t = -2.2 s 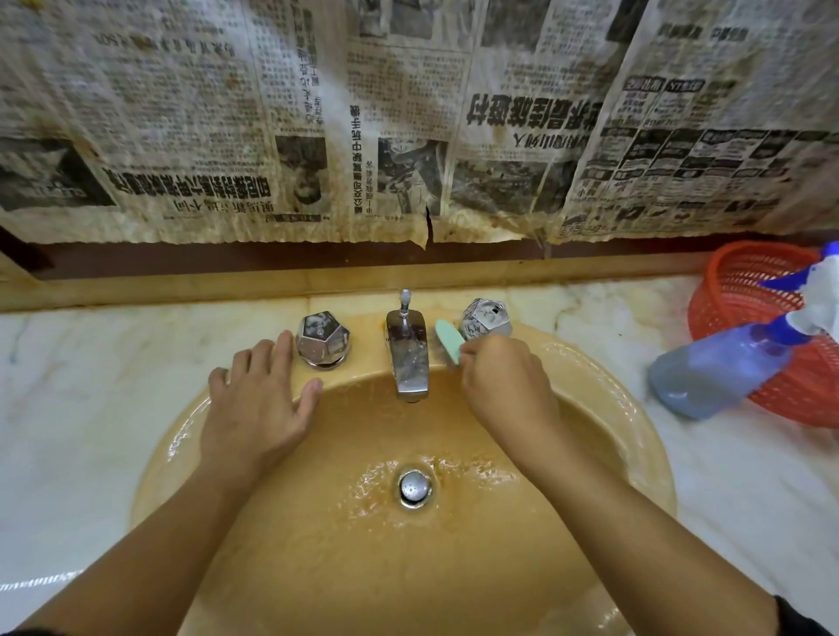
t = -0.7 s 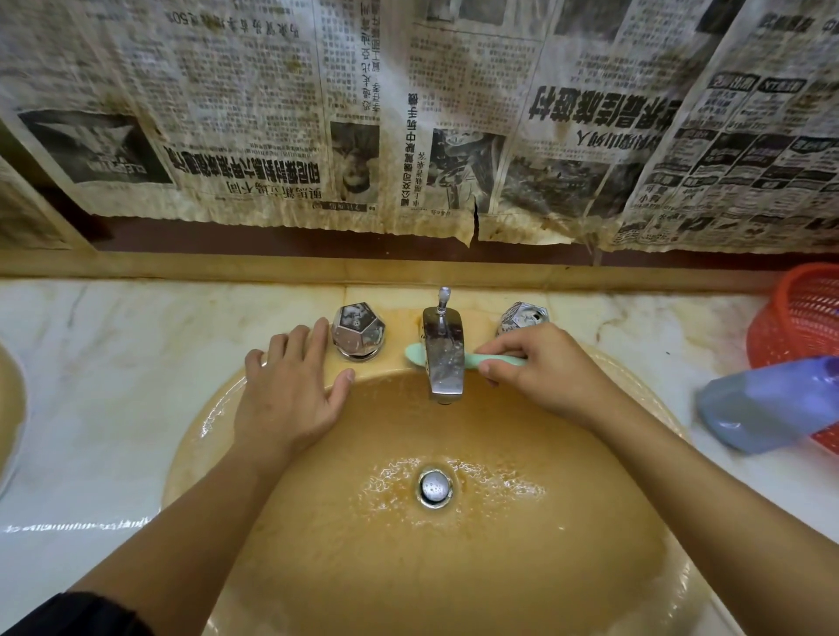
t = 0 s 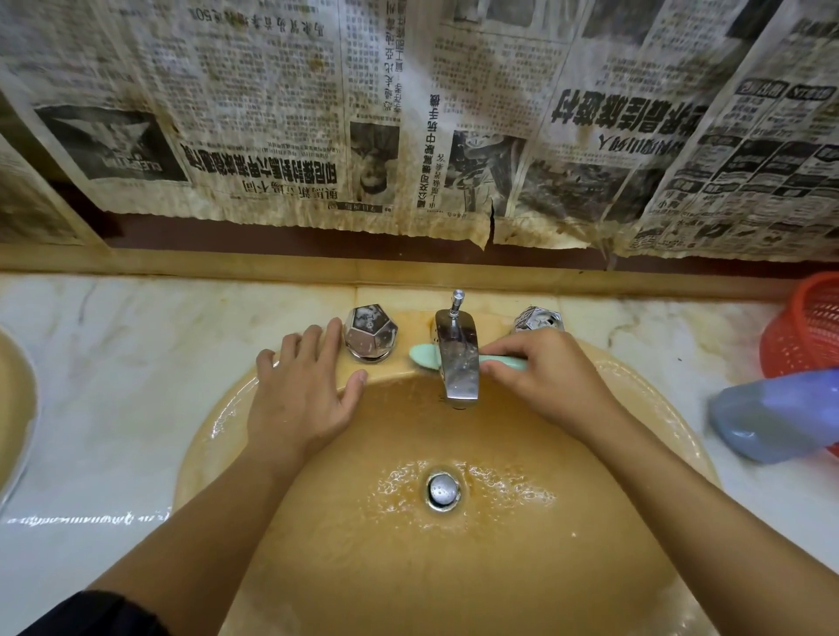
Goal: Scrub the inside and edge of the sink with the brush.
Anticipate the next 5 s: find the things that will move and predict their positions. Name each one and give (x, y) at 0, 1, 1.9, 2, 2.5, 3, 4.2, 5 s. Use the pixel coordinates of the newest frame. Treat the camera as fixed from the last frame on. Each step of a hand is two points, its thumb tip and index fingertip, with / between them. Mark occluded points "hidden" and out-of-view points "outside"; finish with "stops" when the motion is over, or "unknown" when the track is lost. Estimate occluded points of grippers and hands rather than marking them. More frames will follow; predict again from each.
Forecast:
mint green scrub brush: (435, 357) (482, 314) (503, 298) (507, 325) (493, 368) (494, 351) (498, 389) (458, 371)
right hand: (482, 365)/(477, 359) (500, 316)/(504, 337) (532, 284)/(532, 308) (541, 322)/(531, 346) (520, 390)/(503, 371) (516, 375)/(504, 357) (522, 410)/(508, 396) (476, 379)/(478, 375)

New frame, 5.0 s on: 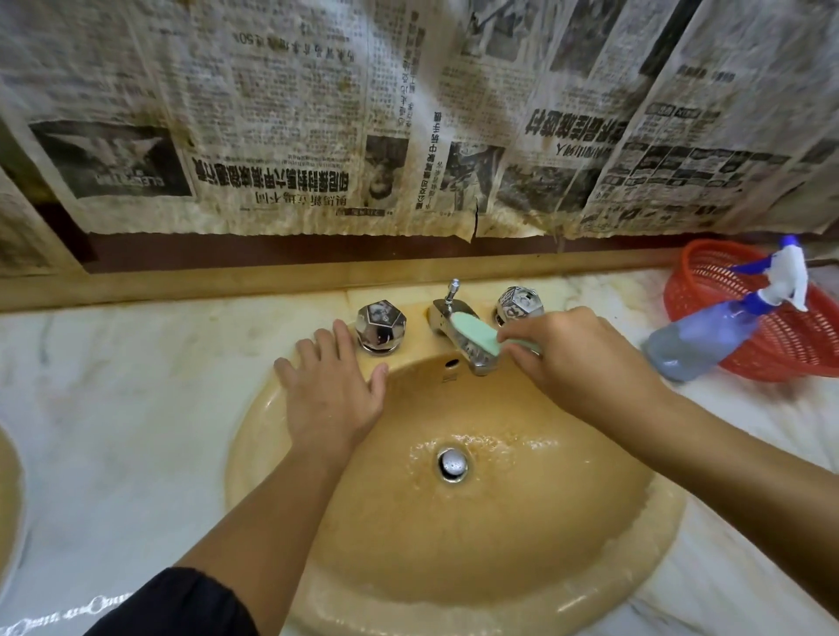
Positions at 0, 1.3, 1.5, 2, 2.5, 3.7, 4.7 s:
mint green scrub brush: (486, 340) (433, 293) (449, 297) (487, 303) (450, 284) (441, 300) (420, 305)
left hand: (377, 361)/(331, 326) (378, 357)/(330, 319) (378, 358)/(328, 320) (378, 359)/(330, 321) (381, 355)/(332, 319) (348, 381)/(315, 333) (349, 380)/(311, 334)
right hand: (506, 342)/(502, 341) (461, 288)/(456, 301) (466, 284)/(461, 295) (506, 295)/(500, 308) (465, 280)/(466, 285) (458, 304)/(465, 306) (427, 295)/(427, 294)

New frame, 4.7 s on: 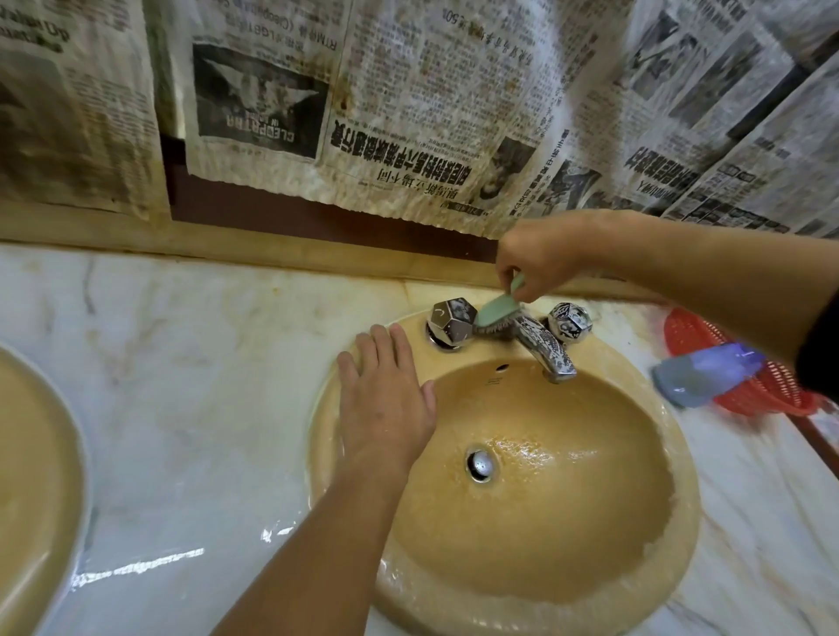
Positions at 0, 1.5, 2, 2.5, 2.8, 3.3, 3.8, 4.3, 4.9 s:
mint green scrub brush: (502, 308) (543, 335) (599, 355) (563, 355) (549, 351) (581, 350) (507, 332) (490, 314) (486, 308)
right hand: (514, 300)/(509, 298) (553, 326)/(575, 318) (621, 363)/(623, 363) (575, 361)/(569, 353) (558, 358)/(550, 352) (595, 355)/(596, 365) (516, 338)/(507, 350) (500, 326)/(492, 336) (498, 324)/(492, 336)

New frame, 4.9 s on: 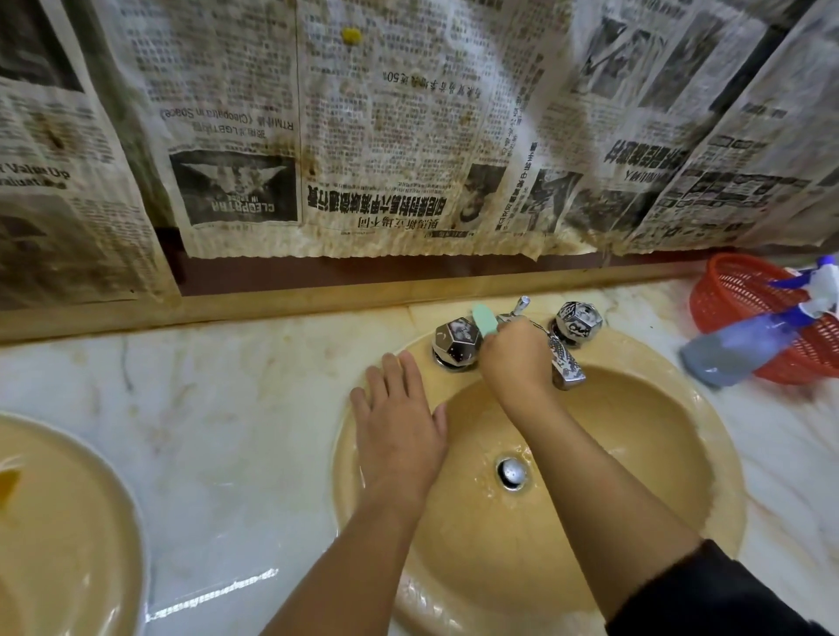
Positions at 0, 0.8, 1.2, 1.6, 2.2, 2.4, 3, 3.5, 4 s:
mint green scrub brush: (486, 324) (489, 361) (485, 380) (483, 395) (441, 382) (422, 349) (455, 370) (533, 412) (749, 501)
left hand: (442, 395)/(402, 348) (442, 398)/(404, 352) (442, 401)/(405, 351) (421, 414)/(393, 360) (406, 456)/(367, 393) (405, 454)/(366, 395) (405, 442)/(358, 384) (419, 453)/(370, 392) (590, 517)/(562, 482)
right hand: (502, 338)/(497, 351) (503, 382)/(491, 387) (495, 404)/(487, 396) (502, 421)/(483, 412) (454, 407)/(447, 398) (437, 375)/(427, 374) (472, 386)/(469, 368) (564, 428)/(537, 408) (792, 548)/(754, 505)

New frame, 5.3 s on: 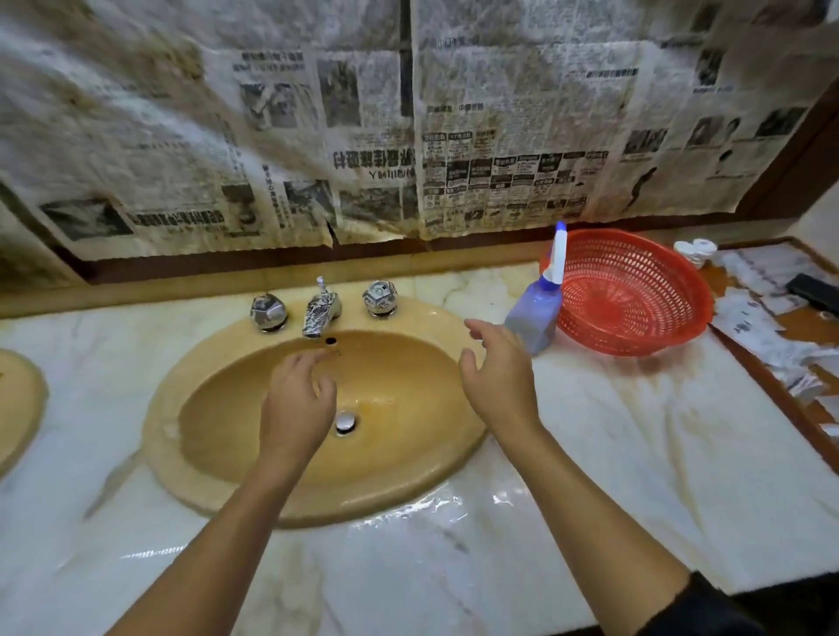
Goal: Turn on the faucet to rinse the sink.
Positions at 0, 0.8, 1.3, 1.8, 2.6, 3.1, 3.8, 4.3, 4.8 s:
left hand: (320, 377)/(322, 351) (267, 330)/(262, 291) (268, 334)/(263, 293) (275, 334)/(263, 294) (281, 337)/(264, 295) (265, 368)/(263, 320) (327, 422)/(346, 387) (327, 409)/(344, 365) (314, 406)/(335, 362)
right hand: (469, 353)/(465, 322) (354, 286)/(378, 292) (364, 298)/(377, 281) (368, 301)/(372, 278) (369, 302)/(369, 275) (325, 357)/(307, 358) (347, 331)/(320, 337) (358, 320)/(321, 339) (369, 333)/(340, 349)

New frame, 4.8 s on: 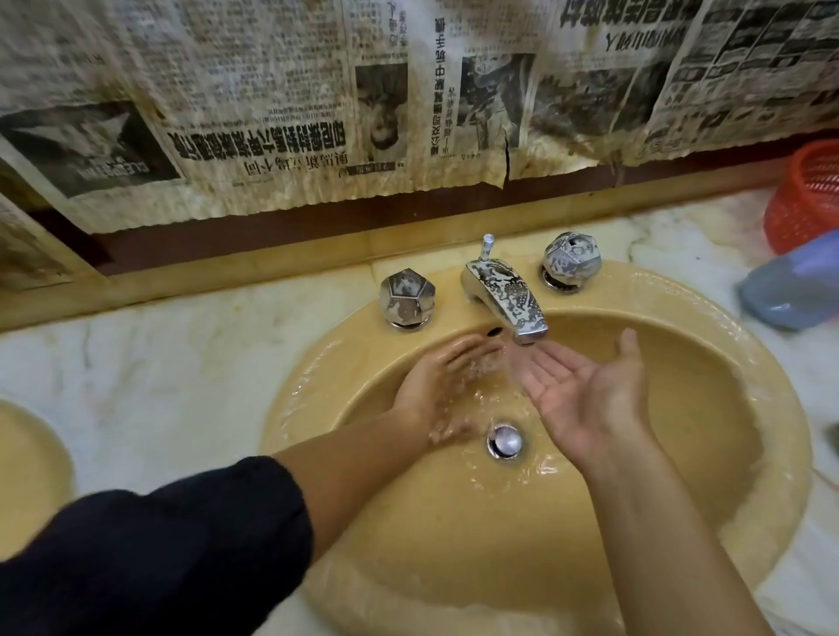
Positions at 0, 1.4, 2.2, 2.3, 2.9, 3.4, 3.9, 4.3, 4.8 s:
left hand: (477, 427)/(502, 362) (445, 436)/(460, 367) (466, 491)/(442, 445) (455, 497)/(424, 461) (472, 499)/(432, 476) (517, 498)/(479, 482) (438, 496)/(407, 482) (479, 522)/(445, 543) (507, 536)/(498, 573)
right hand: (610, 321)/(526, 345) (544, 375)/(500, 371) (515, 357)/(475, 370) (532, 344)/(493, 342) (533, 345)/(498, 339) (526, 352)/(485, 361) (462, 422)/(435, 469) (518, 350)/(487, 362) (491, 365)/(458, 387)

